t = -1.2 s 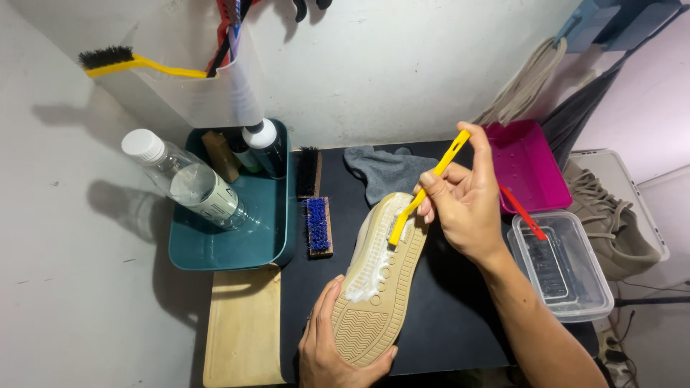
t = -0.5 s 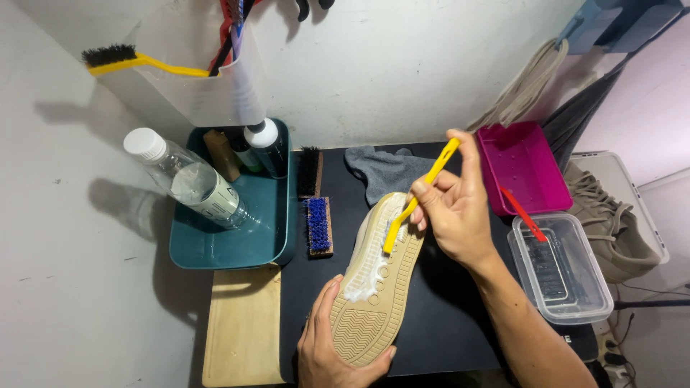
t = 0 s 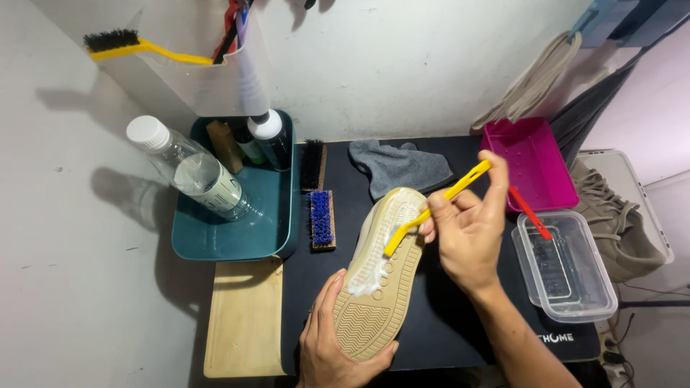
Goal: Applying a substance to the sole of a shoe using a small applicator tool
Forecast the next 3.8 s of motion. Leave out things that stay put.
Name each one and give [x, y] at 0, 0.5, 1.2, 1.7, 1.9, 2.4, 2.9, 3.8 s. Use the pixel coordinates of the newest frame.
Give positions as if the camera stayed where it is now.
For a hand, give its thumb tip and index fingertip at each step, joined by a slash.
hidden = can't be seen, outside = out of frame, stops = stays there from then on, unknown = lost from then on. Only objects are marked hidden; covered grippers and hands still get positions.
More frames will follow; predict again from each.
small yellow applicator brush: [436, 206] [447, 227] [435, 185] [424, 192] [424, 197] [456, 173] [440, 163] [422, 212]
right hand: [433, 196]/[479, 156] [448, 215]/[503, 190] [430, 174]/[468, 130] [418, 184]/[447, 133] [421, 186]/[452, 138] [458, 157]/[508, 125] [440, 148]/[485, 110] [419, 200]/[469, 164]

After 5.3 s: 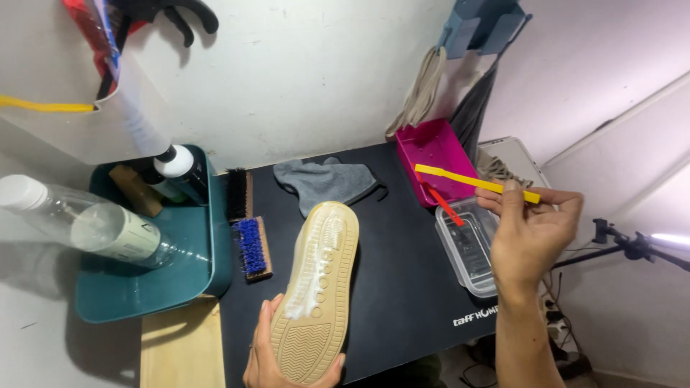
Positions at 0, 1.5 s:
small yellow applicator brush: [478, 183] [437, 188]
right hand: [510, 181]/[533, 186] [320, 194]/[316, 158]

